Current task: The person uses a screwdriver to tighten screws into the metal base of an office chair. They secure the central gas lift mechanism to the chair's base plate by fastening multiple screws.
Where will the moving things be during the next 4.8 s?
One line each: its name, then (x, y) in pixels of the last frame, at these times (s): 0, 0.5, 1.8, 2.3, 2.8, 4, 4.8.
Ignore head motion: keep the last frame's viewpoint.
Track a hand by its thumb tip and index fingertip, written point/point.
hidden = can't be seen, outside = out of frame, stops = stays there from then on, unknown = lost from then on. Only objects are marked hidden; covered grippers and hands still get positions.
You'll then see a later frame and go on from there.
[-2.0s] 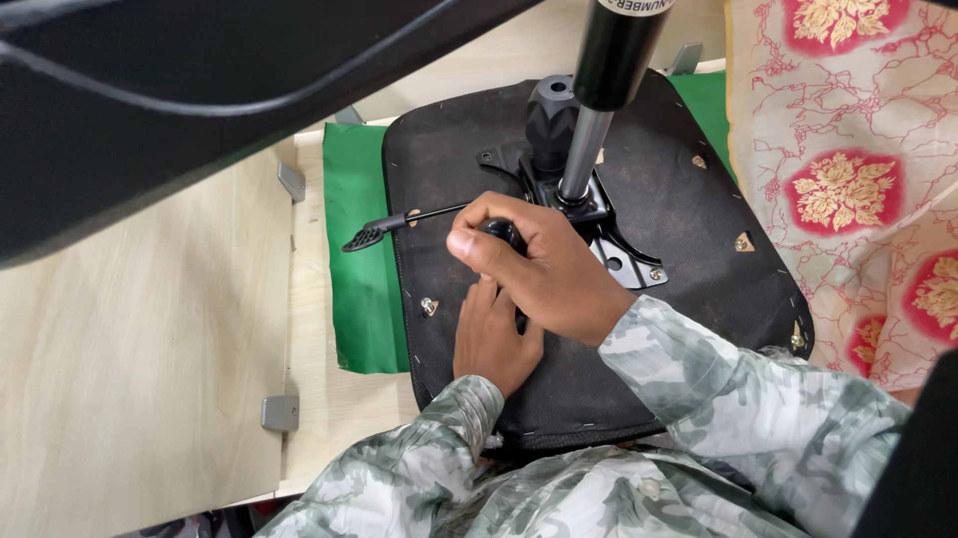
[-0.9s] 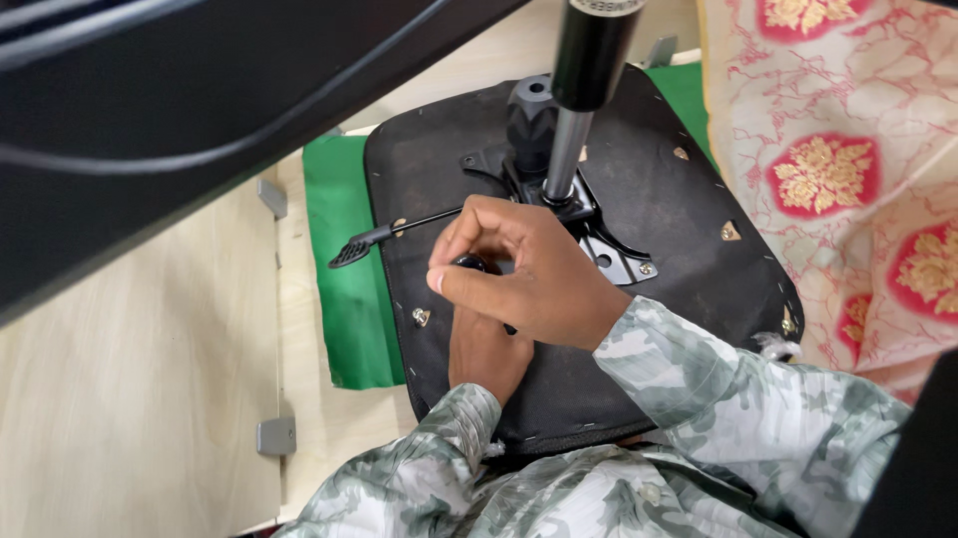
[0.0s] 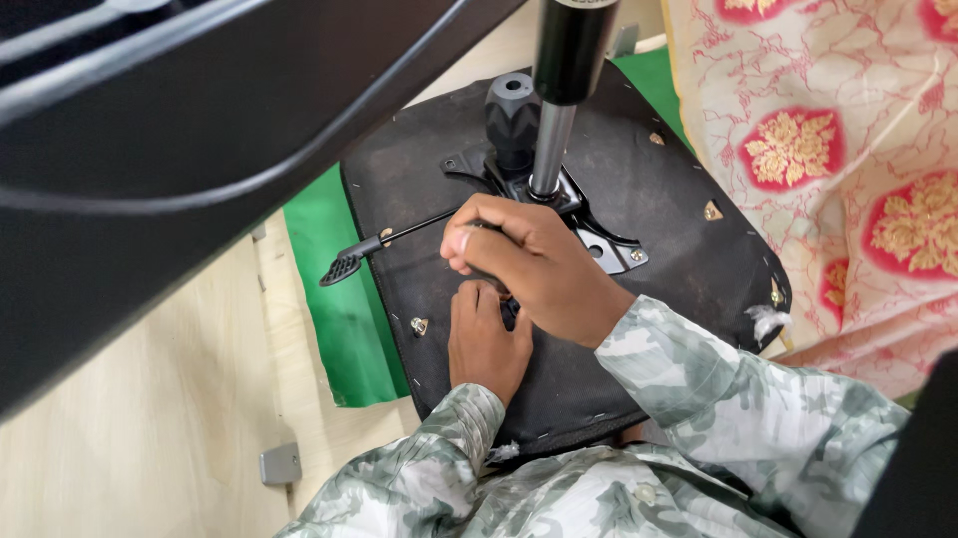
black-handled screwdriver: (500, 278) (487, 280) (509, 277) (496, 270) (482, 286) (656, 255) (645, 298)
left hand: (527, 311)/(504, 297) (531, 304)/(518, 280) (536, 282)/(511, 252) (527, 310)/(512, 290) (528, 316)/(517, 286) (531, 318)/(527, 306) (522, 325)/(521, 316)
right hand: (462, 244)/(456, 263) (438, 287)/(438, 300) (455, 305)/(471, 306) (449, 263)/(449, 278) (424, 289)/(444, 282) (570, 285)/(588, 278) (552, 308)/(573, 308)

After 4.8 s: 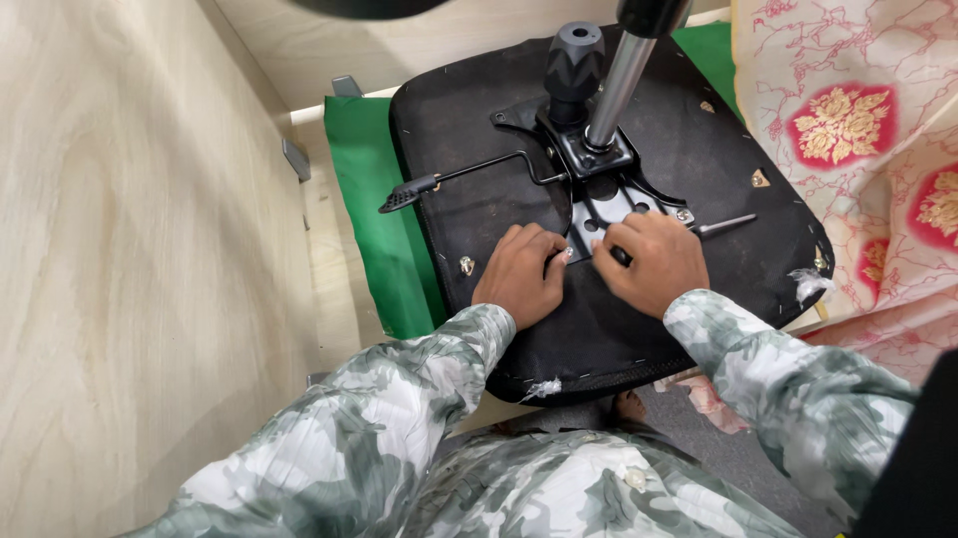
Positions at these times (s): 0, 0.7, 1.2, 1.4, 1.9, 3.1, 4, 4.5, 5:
black-handled screwdriver: (686, 236) (654, 245) (688, 231) (692, 233) (698, 239) (664, 254) (665, 257) (670, 255) (673, 257)
right hand: (593, 243)/(613, 245) (574, 267)/(582, 243) (613, 249)/(620, 242) (619, 249)/(622, 244) (615, 240)/(618, 230) (566, 258)/(578, 251) (568, 258)/(579, 252) (568, 254)/(580, 248) (573, 259)/(573, 244)

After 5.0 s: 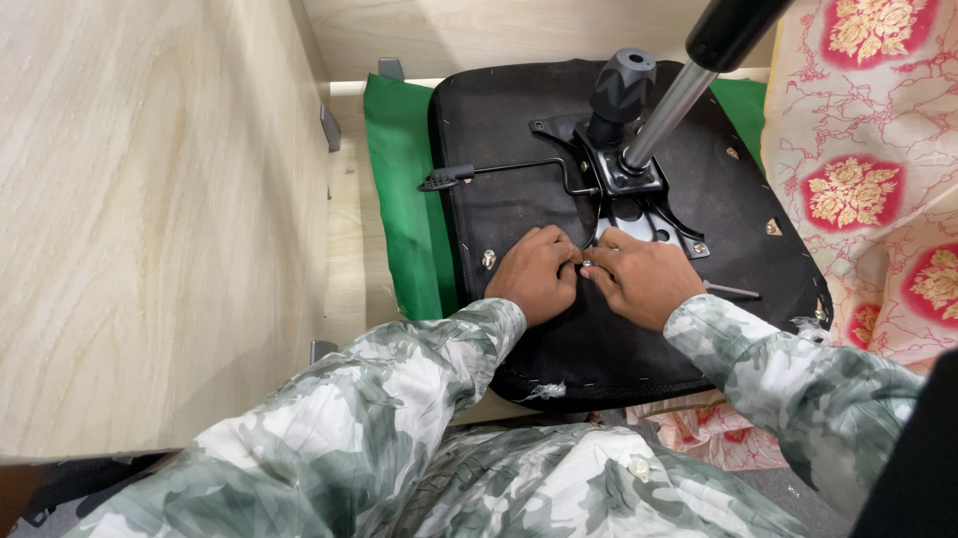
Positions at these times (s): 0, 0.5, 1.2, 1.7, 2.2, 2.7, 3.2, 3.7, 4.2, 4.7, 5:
black-handled screwdriver: (681, 284) (648, 236) (664, 204) (660, 138) (637, 175) (637, 180) (624, 184) (591, 203) (626, 191) (608, 201) (622, 193)
left hand: (567, 264)/(575, 264) (594, 276)/(576, 263) (596, 258)/(581, 256) (595, 262)/(579, 267) (589, 272)/(578, 264) (591, 274)/(577, 270) (591, 271)/(575, 269) (595, 266)/(578, 268) (593, 272)/(577, 266) (585, 264)/(574, 259) (596, 265)/(579, 267)
right hand: (585, 272)/(586, 259) (600, 258)/(599, 234) (638, 225)/(638, 203) (641, 138)/(640, 90) (605, 151)/(615, 119) (603, 155)/(617, 123) (592, 173)/(591, 142) (561, 187)/(547, 183) (575, 168)/(586, 189) (570, 192)/(581, 196) (610, 140)/(592, 171)

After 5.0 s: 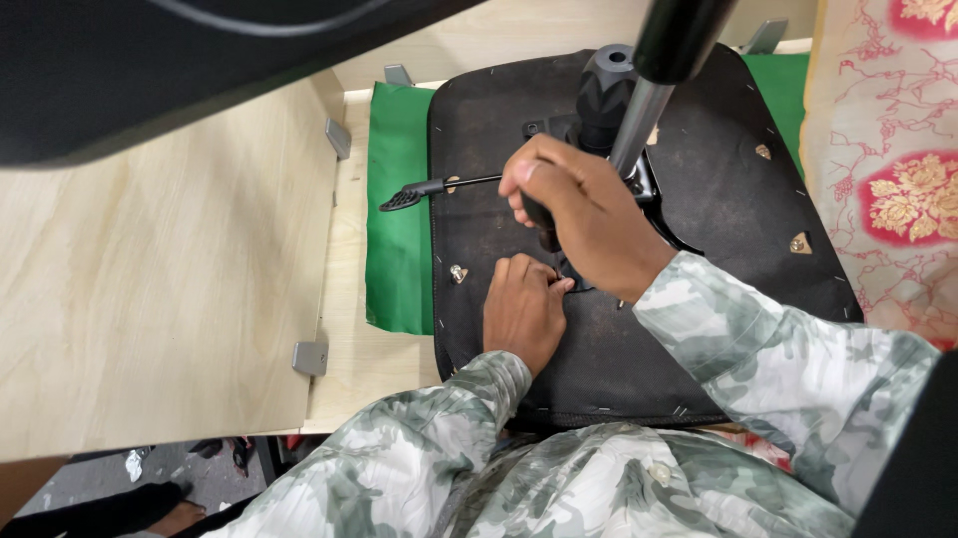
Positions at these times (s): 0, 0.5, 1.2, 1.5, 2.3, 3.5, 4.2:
black-handled screwdriver: (545, 224) (618, 183) (666, 258) (619, 263) (661, 270) (669, 269) (663, 277)
right hand: (524, 168)/(513, 200) (592, 88)/(604, 126) (590, 290)/(593, 256) (552, 271)/(571, 248) (557, 290)/(572, 273) (561, 295)/(574, 270) (555, 298)/(563, 272)

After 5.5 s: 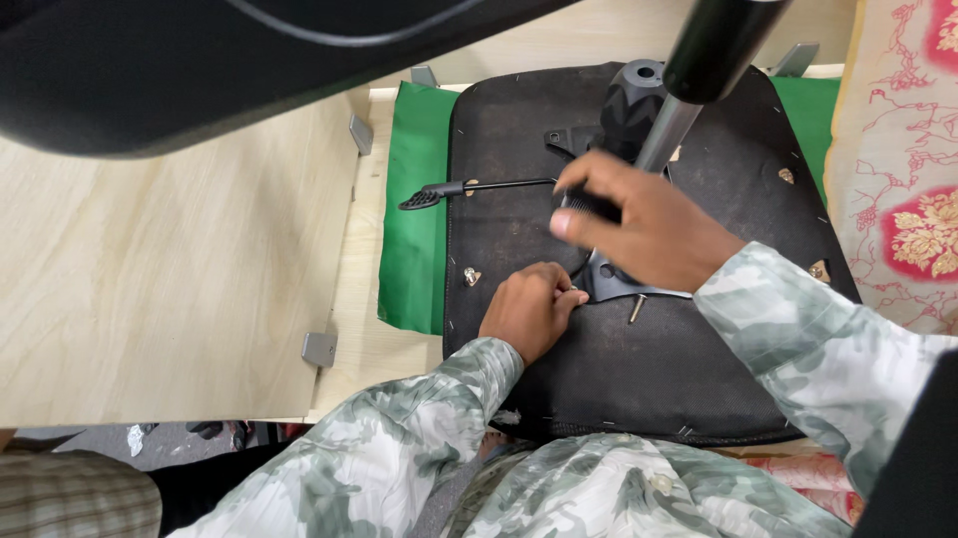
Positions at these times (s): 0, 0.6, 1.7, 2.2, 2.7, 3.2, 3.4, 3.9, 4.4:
black-handled screwdriver: (636, 232) (674, 284) (677, 288) (676, 296) (673, 289) (613, 250) (594, 214) (583, 219) (576, 214)
left hand: (584, 295)/(562, 293) (570, 299)/(559, 292) stops
right hand: (566, 220)/(570, 204) (570, 295)/(579, 281) (565, 293)/(571, 277) (562, 302)/(568, 277) (565, 295)/(568, 270) (547, 235)/(559, 213) (554, 195)/(567, 193) (546, 183)/(559, 179) (539, 184)/(553, 179)

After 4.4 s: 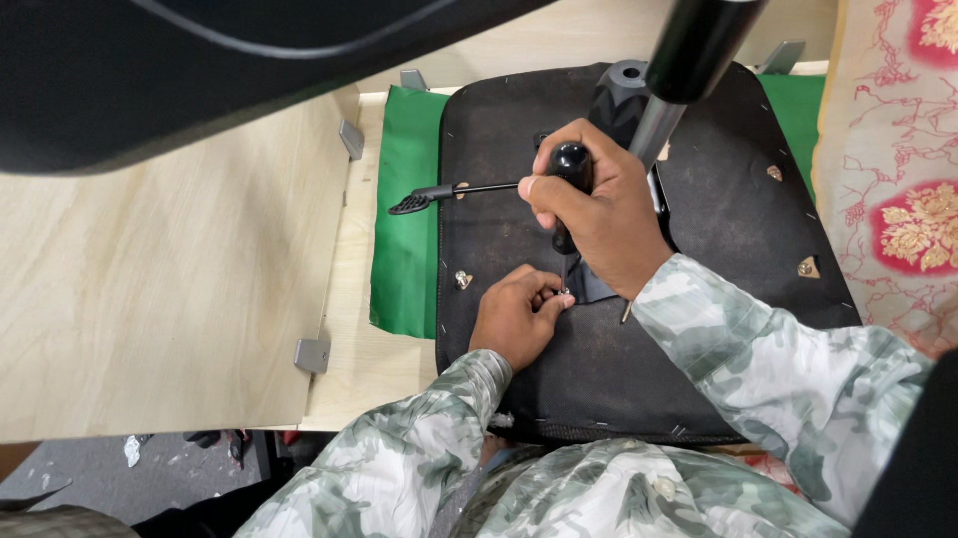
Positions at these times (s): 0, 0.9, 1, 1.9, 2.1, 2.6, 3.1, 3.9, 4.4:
black-handled screwdriver: (566, 214) (560, 220) (557, 218) (534, 231) (541, 232) (539, 228) (580, 227) (537, 273) (568, 253)
right hand: (527, 185)/(541, 179) (516, 204)/(532, 200) (511, 204)/(528, 200) (504, 167)/(494, 198) (499, 200)/(523, 198) (501, 177)/(506, 198) (539, 167)/(548, 208) (494, 259)/(503, 281) (536, 208)/(536, 234)

